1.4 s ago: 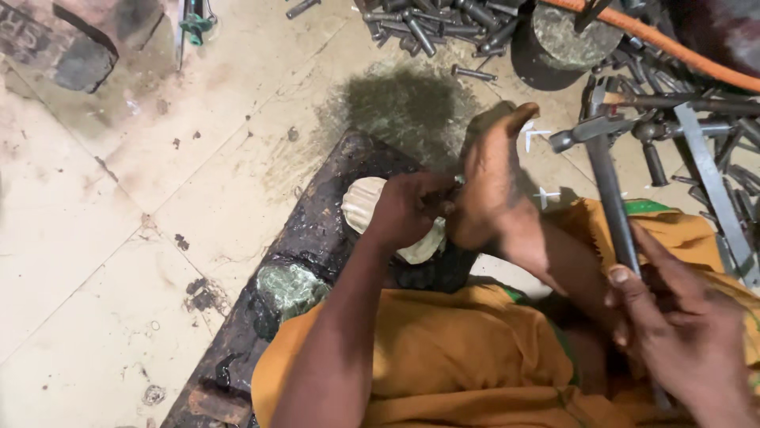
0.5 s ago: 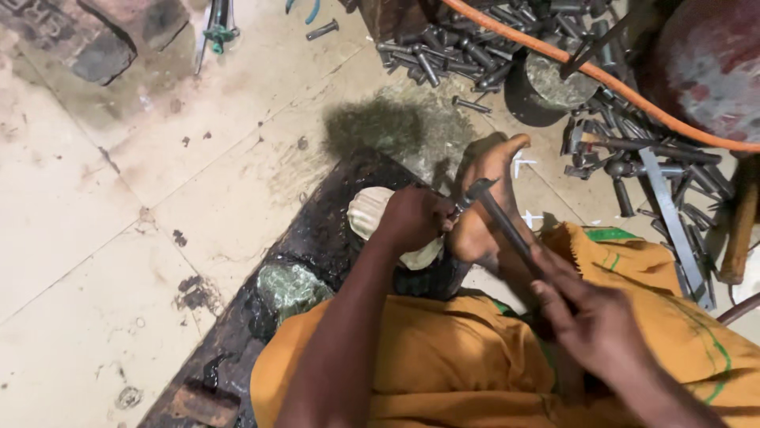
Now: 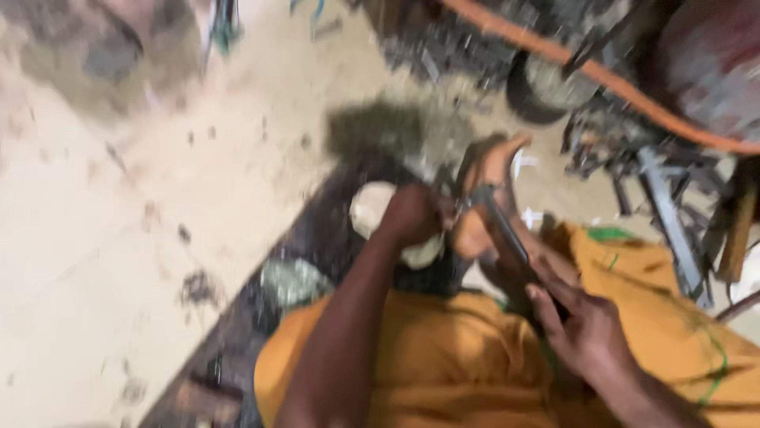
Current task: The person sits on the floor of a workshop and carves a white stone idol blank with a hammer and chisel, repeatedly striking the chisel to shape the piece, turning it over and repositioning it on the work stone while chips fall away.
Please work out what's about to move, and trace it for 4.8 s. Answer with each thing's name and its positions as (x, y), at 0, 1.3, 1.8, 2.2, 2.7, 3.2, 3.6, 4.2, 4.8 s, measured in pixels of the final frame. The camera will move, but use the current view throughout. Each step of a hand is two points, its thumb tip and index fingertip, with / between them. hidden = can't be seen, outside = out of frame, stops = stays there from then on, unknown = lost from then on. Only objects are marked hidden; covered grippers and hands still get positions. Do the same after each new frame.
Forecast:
small dark-handled hammer: (513, 244) (622, 332) (611, 298) (577, 271) (536, 235) (491, 189) (479, 233) (466, 246) (487, 262)
small steel chisel: (451, 214) (295, 296) (354, 219) (409, 205) (417, 208) (417, 213) (412, 217) (408, 224) (396, 245)
left hand: (446, 221)/(449, 215) (310, 289)/(315, 286) (360, 215)/(364, 215) (418, 205)/(413, 202) (421, 211)/(426, 210) (421, 215)/(425, 214) (416, 221)/(421, 217) (415, 223)/(415, 217) (406, 234)/(402, 226)
right hand: (551, 285)/(553, 253) (624, 387)/(636, 345) (629, 357)/(634, 317) (609, 335)/(607, 288) (572, 281)/(557, 227) (535, 255)/(518, 219) (534, 278)/(509, 232) (531, 302)/(506, 262) (550, 326)/(521, 270)

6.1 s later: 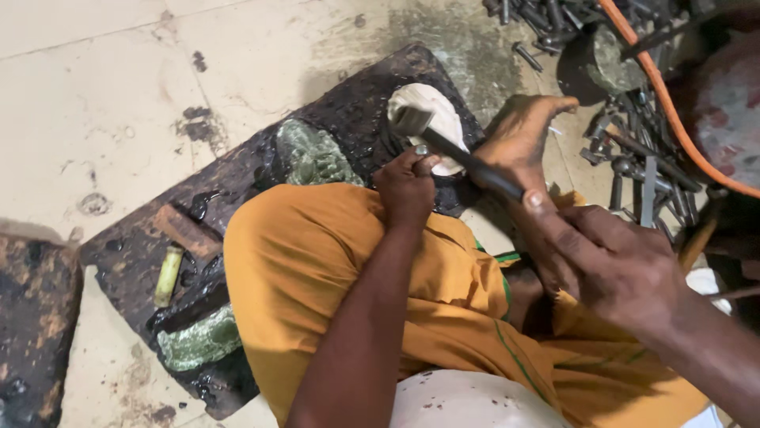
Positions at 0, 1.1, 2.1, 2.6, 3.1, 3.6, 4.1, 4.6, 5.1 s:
small dark-handled hammer: (487, 174) (511, 170) (561, 266) (554, 207) (545, 181) (608, 150) (560, 171) (559, 185) (555, 198)
small steel chisel: (420, 156) (424, 154) (454, 115) (459, 140) (460, 134) (459, 139) (458, 141) (465, 139) (464, 142)
left hand: (430, 158)/(427, 159) (440, 155)/(434, 143) (453, 129)/(452, 126) (462, 145)/(462, 135) (464, 140)/(457, 144) (463, 143)/(454, 147) (458, 145)/(460, 137) (468, 147)/(473, 137) (465, 152)/(466, 147)
right hand: (550, 241)/(524, 190) (551, 245)/(546, 195) (551, 300)/(572, 264) (553, 220)/(561, 190) (550, 168)/(541, 144) (580, 155)/(577, 129) (557, 171)/(549, 154) (561, 187)/(556, 163) (552, 196)/(550, 172)

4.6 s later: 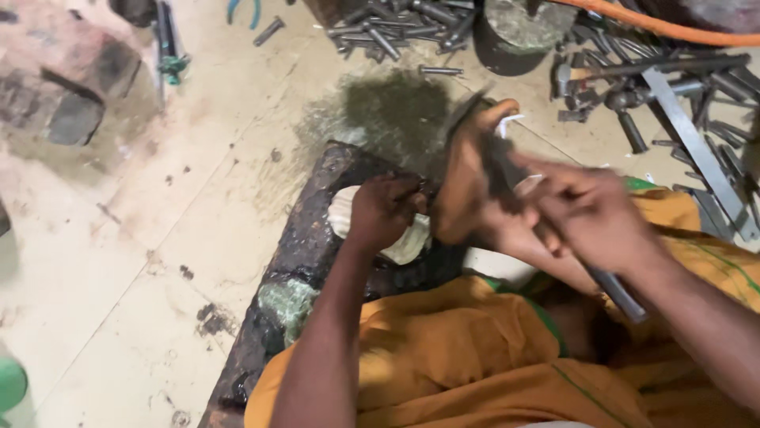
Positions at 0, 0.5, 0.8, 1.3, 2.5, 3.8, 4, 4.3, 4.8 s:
small dark-handled hammer: (528, 196) (528, 219) (526, 203) (518, 213) (473, 251) (498, 236) (483, 204) (455, 218) (448, 215)
small steel chisel: (417, 194) (419, 194) (417, 198) (416, 196) (406, 203) (395, 207) stops
left hand: (423, 199)/(423, 186) (425, 203)/(424, 195) (425, 197)/(424, 190) (422, 198)/(419, 198) (414, 213)/(403, 204) (401, 211)/(404, 207) (406, 212)/(408, 206) stops
right hand: (531, 199)/(513, 173) (522, 221)/(509, 191) (521, 227)/(509, 192) (516, 238)/(509, 202) (485, 291)/(472, 248) (530, 280)/(517, 233) (517, 244)/(495, 194) (472, 237)/(451, 197) (459, 252)/(445, 216)

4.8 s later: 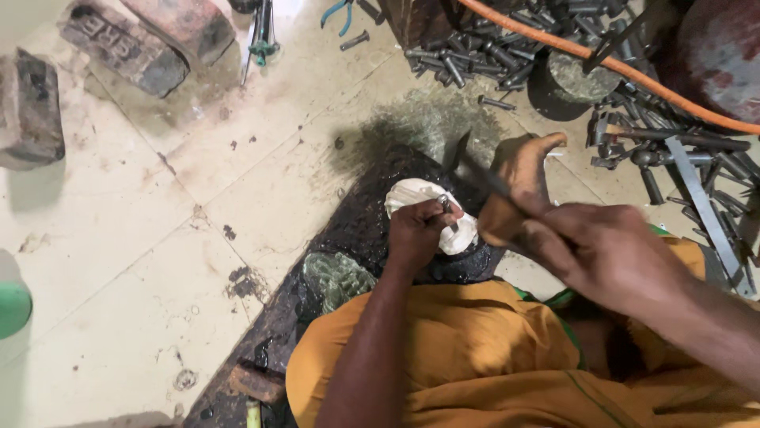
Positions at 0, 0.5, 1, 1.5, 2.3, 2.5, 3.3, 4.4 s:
small dark-handled hammer: (520, 208) (597, 254) (565, 290) (551, 276) (519, 289) (528, 292) (551, 275) (535, 288)
small steel chisel: (449, 213) (422, 185) (466, 225) (460, 231) (447, 233) (439, 241) (438, 240) (461, 243)
left hand: (455, 219)/(455, 213) (438, 201)/(440, 196) (459, 232)/(467, 223) (457, 237)/(466, 229) (447, 245)/(450, 240) (447, 244)/(453, 237) (440, 243)/(447, 237) (450, 247)/(469, 237)
right hand: (527, 240)/(515, 210) (601, 284)/(609, 235) (582, 327)/(584, 286) (564, 320)/(567, 282) (544, 337)/(541, 294) (547, 336)/(545, 293) (561, 322)/(567, 279) (552, 322)/(557, 290)

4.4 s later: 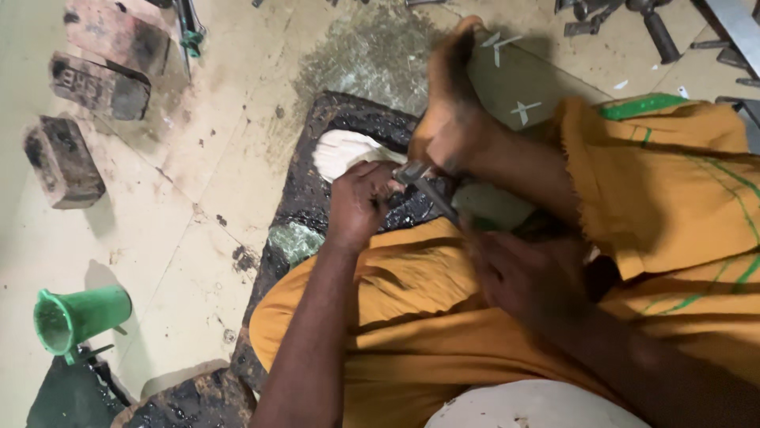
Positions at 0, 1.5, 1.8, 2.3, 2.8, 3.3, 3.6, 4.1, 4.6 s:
small dark-handled hammer: (457, 219) (514, 168) (512, 165) (523, 150) (526, 133) (520, 132) (498, 148) (495, 163) (473, 181)
small steel chisel: (392, 183) (410, 156) (412, 152) (414, 146) (415, 140) (414, 139) (411, 142) (411, 146) (405, 155)
left hand: (383, 189)/(397, 175) (415, 160)/(410, 155) (416, 153)/(410, 153) (417, 147)/(412, 143) (415, 146)/(407, 144) (416, 149)/(406, 149) (413, 146)/(402, 148) (409, 159)/(405, 155) (403, 166)/(401, 162)
right hand: (484, 250)/(479, 216) (502, 198)/(506, 160) (510, 191)/(509, 155) (513, 167)/(509, 132) (498, 143)/(493, 105) (504, 157)/(496, 120) (502, 160)/(495, 123) (496, 181)/(490, 139) (482, 203)/(477, 164)

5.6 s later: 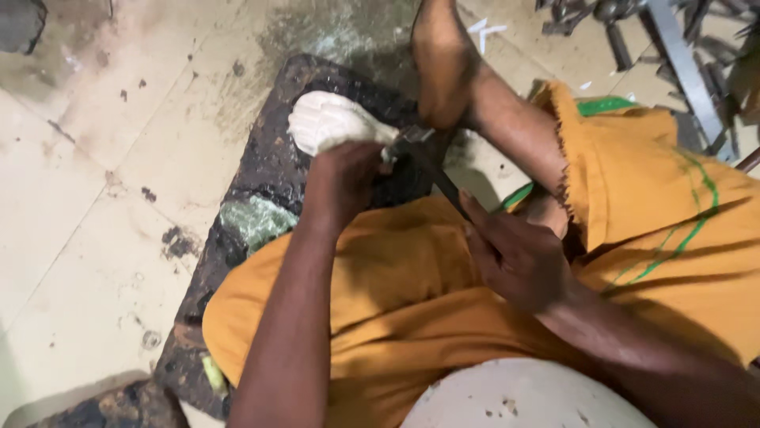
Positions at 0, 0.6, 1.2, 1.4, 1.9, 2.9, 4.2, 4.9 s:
small dark-handled hammer: (456, 200) (456, 179) (448, 186) (433, 184) (457, 160) (471, 162) (468, 176) (605, 171)
small steel chisel: (386, 157) (359, 125) (371, 117) (371, 110) (373, 108) (352, 129) (357, 122) (285, 97)
left hand: (374, 174)/(382, 154) (363, 127)/(355, 109) (375, 113)/(361, 91) (382, 112)/(366, 89) (383, 110)/(363, 83) (370, 125)/(361, 112) (372, 120)/(363, 105) (288, 77)/(289, 82)
right hand: (476, 228)/(474, 192) (471, 209)/(465, 175) (469, 217)/(447, 186) (468, 217)/(439, 185) (481, 198)/(466, 166) (486, 177)/(484, 151) (475, 199)/(472, 167) (599, 215)/(614, 174)

